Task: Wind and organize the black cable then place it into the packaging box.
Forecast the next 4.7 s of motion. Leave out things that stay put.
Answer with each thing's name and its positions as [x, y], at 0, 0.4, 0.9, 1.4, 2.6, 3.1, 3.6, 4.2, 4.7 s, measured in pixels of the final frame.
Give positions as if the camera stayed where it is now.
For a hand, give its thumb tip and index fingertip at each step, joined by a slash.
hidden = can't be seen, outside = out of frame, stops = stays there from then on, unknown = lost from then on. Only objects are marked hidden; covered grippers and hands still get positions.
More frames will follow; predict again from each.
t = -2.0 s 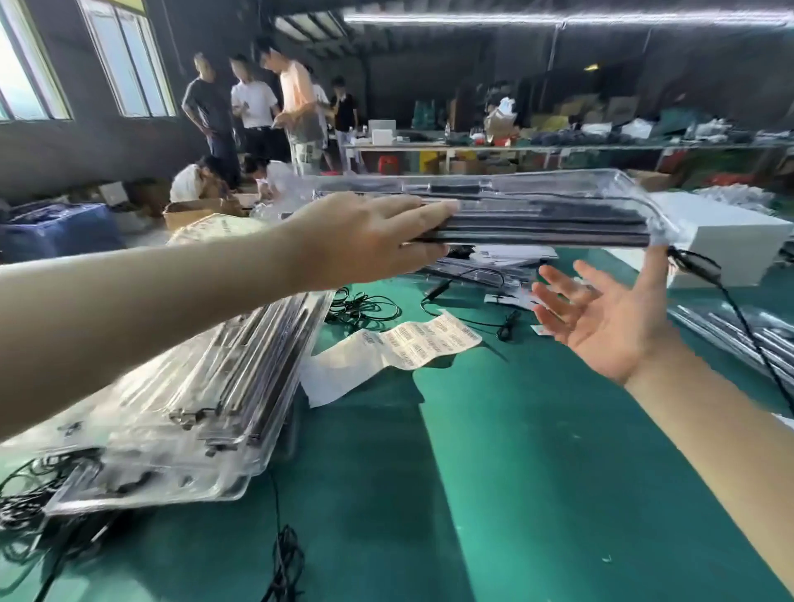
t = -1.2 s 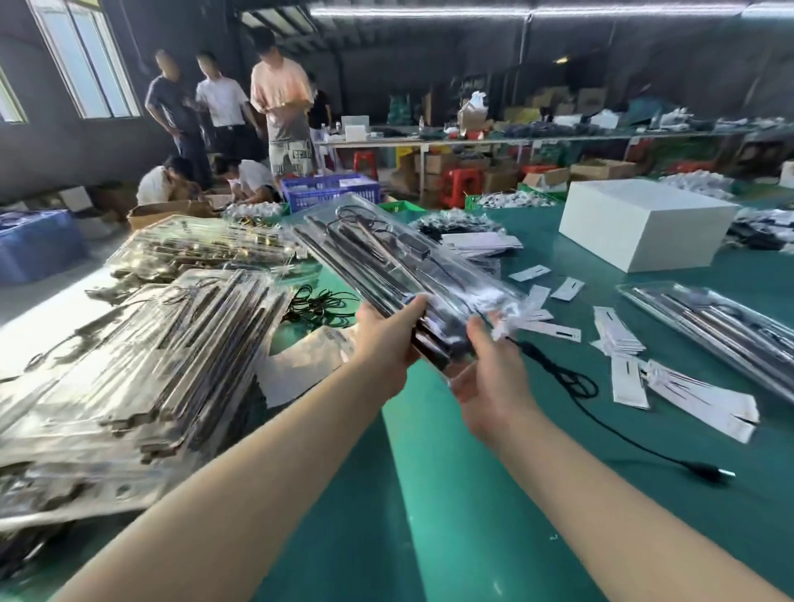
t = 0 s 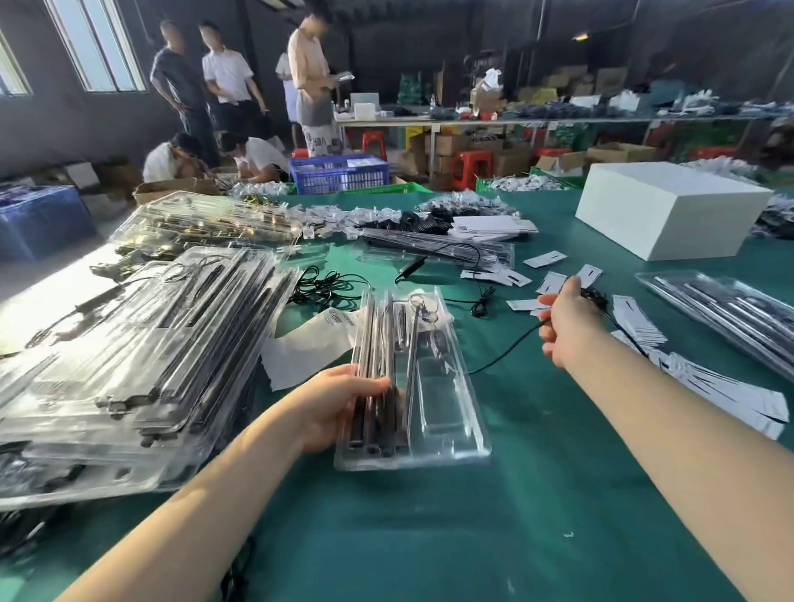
clear plastic blister pack with black rods: [409, 372] [401, 391] stops
black power cable: [591, 302] [503, 283] [433, 321] [413, 331] [420, 357] [421, 355] [459, 317] [443, 333] [432, 335]
left hand: [398, 391]/[384, 380] [480, 338]/[422, 263] [437, 284]/[453, 306] [418, 286]/[435, 300] [392, 277]/[430, 343] [424, 303]/[431, 342] [449, 344]/[443, 337] [453, 343]/[460, 340] [442, 342]/[444, 344]
right hand: [572, 277]/[537, 301] [433, 288]/[452, 315] [460, 322]/[462, 308] [422, 314]/[412, 302] [440, 352]/[400, 302] [424, 348]/[432, 347] [461, 323]/[470, 345] [441, 333]/[432, 340] [438, 348]/[438, 355]

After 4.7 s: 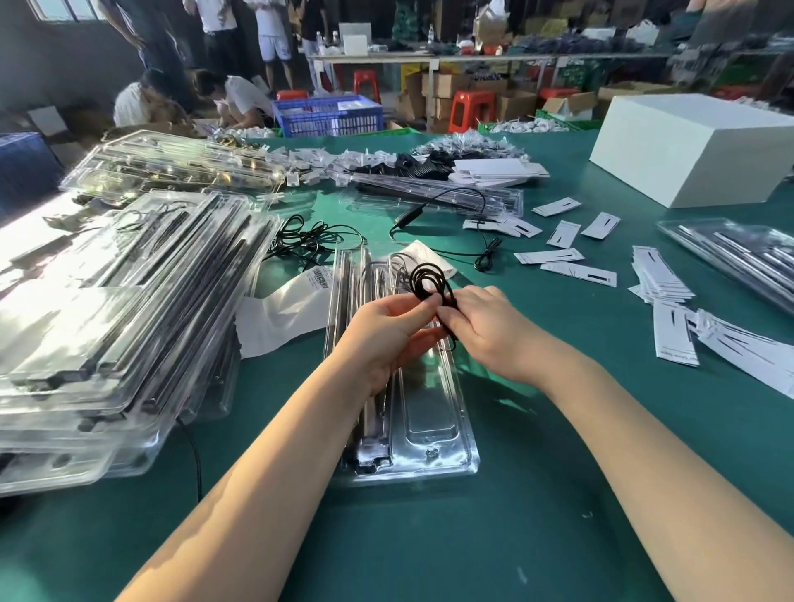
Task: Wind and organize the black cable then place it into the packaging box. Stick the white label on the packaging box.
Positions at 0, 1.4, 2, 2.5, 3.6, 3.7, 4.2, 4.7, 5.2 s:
clear plastic blister pack with black rods: [399, 355] [382, 353] [384, 350] [387, 346] [381, 308] [379, 307] [374, 309] stops
black power cable: [432, 292] [436, 370] [431, 423] [438, 432] [409, 345] [407, 342] [402, 343] hidden hidden
white label card: [674, 333] [674, 333] [674, 333] [674, 333] [657, 321] [658, 326] [518, 343] [443, 371] [441, 361]
left hand: [444, 299]/[445, 302] [384, 393]/[405, 382] [456, 462]/[431, 391] [438, 510]/[427, 410] [446, 408]/[424, 352] [446, 404]/[424, 348] [432, 368]/[412, 360] [408, 379]/[390, 388] [411, 358]/[393, 374]
right hand: [438, 306]/[437, 315] [441, 379]/[431, 360] [426, 396]/[412, 402] [434, 433]/[402, 392] [670, 334]/[685, 334] [658, 333]/[678, 339] [519, 337]/[516, 335] [445, 370]/[449, 362] [446, 370]/[444, 362]

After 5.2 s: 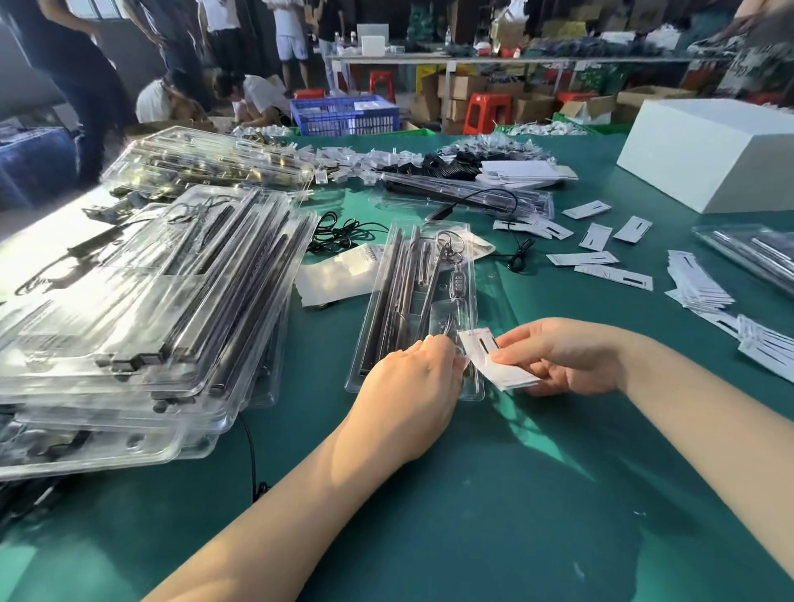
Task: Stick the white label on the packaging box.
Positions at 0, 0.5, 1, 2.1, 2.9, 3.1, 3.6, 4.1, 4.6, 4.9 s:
white label card: [494, 359] [480, 334] [468, 338] [467, 333] [461, 331] [469, 324] [460, 323] [459, 330] [452, 324] [456, 331]
left hand: [460, 355]/[443, 370] [456, 372]/[442, 381] [459, 356]/[441, 371] [460, 350]/[442, 364] [454, 351]/[439, 367] [456, 348]/[438, 363] [456, 348]/[434, 362] [473, 362]/[443, 363] [484, 367]/[464, 336] [492, 385]/[431, 343]
right hand: [489, 368]/[487, 361] [476, 326]/[476, 317] [472, 332]/[469, 323] [470, 329]/[449, 316] [466, 329]/[440, 317] [473, 334]/[456, 315] [459, 334]/[439, 316] [457, 332]/[441, 322] [457, 332]/[449, 315] [455, 341]/[457, 318]

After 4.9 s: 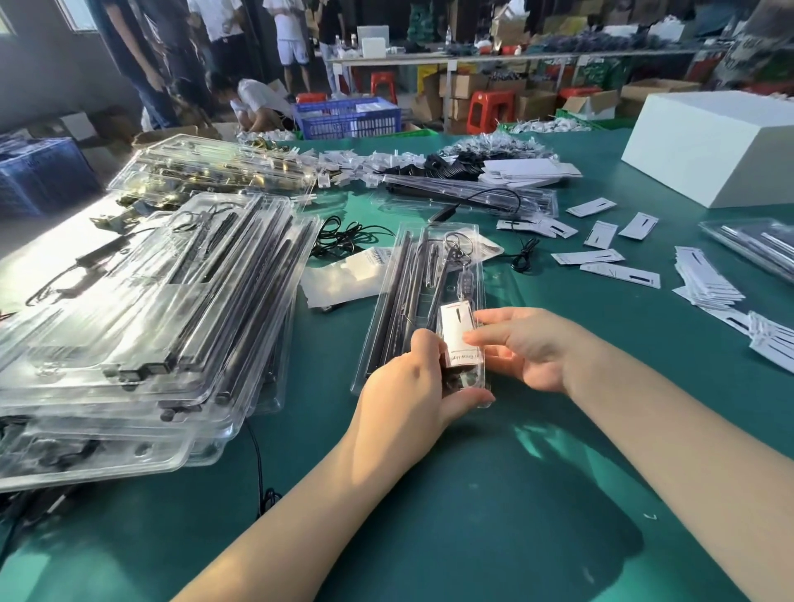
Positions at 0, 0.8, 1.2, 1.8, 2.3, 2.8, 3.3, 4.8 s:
clear plastic blister pack with black rods: [428, 307] [430, 306] [432, 308] [458, 309] [440, 303] [414, 277] [413, 272] [415, 280]
black power cable: hidden hidden hidden [489, 341] [483, 349] [473, 325] stops
white label card: [460, 334] [459, 337] [460, 338] [500, 328] [493, 325] [484, 306] stops
left hand: [498, 387]/[436, 346] [496, 390]/[448, 356] [458, 378]/[456, 343] [455, 350]/[415, 300] [450, 349]/[435, 340] [441, 334]/[420, 319] stops
right hand: [460, 343]/[462, 319] [466, 347]/[468, 336] [461, 358]/[481, 361] [514, 350]/[509, 341] [507, 373]/[496, 370] [503, 364]/[508, 360] [506, 367]/[522, 362] [500, 369]/[520, 359]

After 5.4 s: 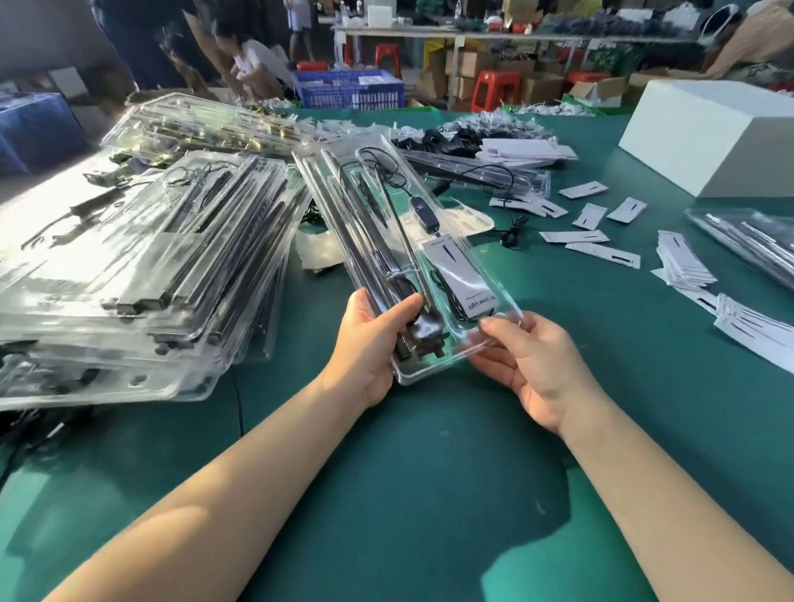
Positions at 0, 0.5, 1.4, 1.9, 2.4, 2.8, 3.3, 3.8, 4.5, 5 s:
clear plastic blister pack with black rods: [403, 254] [397, 237] [435, 266] [412, 260] [414, 261] [431, 276] [435, 273] [461, 282] [474, 255] outside
black power cable: [454, 295] [448, 296] [466, 316] [454, 308] [458, 308] [467, 316] [478, 304] [560, 287] [579, 273] [592, 305]
white label card: [460, 276] [459, 274] [479, 301] [466, 285] [468, 286] [480, 294] [485, 282] [554, 266] [575, 251] [570, 292]
left hand: [423, 298]/[404, 289] [418, 299]/[399, 282] [436, 319]/[417, 305] [424, 306]/[410, 293] [427, 307]/[409, 295] [424, 291]/[435, 298] [434, 304]/[435, 301] [393, 271]/[387, 278] [402, 267]/[402, 272] [405, 308]/[414, 290]
right hand: [478, 321]/[489, 317] [469, 320]/[479, 317] [461, 320]/[463, 324] [468, 337]/[468, 327] [480, 342]/[492, 334] [491, 300]/[481, 305] [489, 302]/[488, 313] [597, 281]/[571, 288] [606, 278]/[613, 280] outside

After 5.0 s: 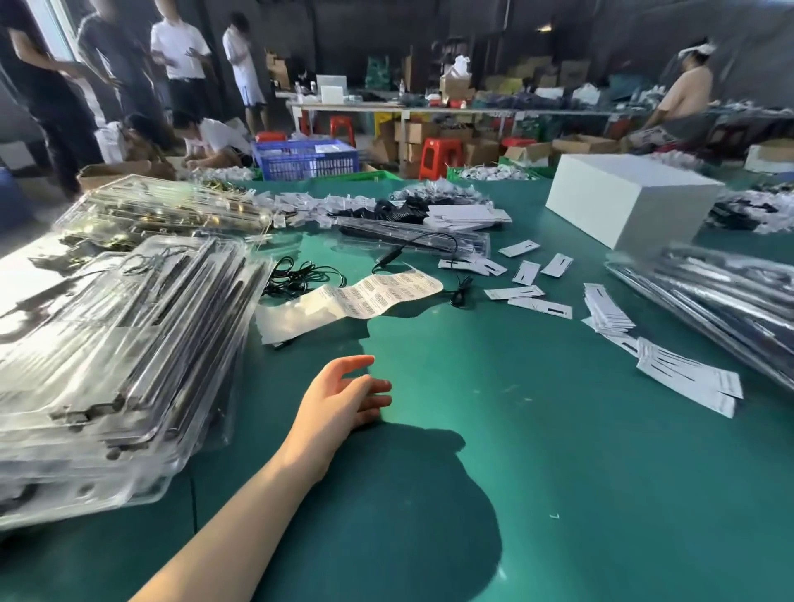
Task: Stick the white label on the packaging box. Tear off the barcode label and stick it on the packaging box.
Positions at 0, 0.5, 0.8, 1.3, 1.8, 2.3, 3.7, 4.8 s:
clear plastic blister pack with black rods: [720, 292] [534, 318] [448, 399] [439, 388] [448, 385] stops
black power cable: [531, 362] [547, 396] [557, 418] [549, 402] [541, 387] stops
white label card: [512, 352] [512, 393] [512, 420] hidden hidden hidden hidden hidden
barcode sticker sheet: [350, 302] [350, 302] [350, 302] [342, 296] [358, 301] [404, 395] [429, 410] [423, 415]
left hand: [365, 378]/[373, 359] [380, 364]/[292, 301] [410, 433]/[416, 402] [427, 412]/[428, 390] [375, 355]/[352, 324] [375, 359]/[373, 335] [410, 399]/[412, 396] [410, 408]/[411, 395]
right hand: outside [598, 371]/[578, 357] [576, 401]/[553, 390] [353, 329]/[345, 277] [404, 304]/[398, 317] [437, 379]/[439, 365] [405, 413]/[401, 408] [405, 415]/[414, 388]

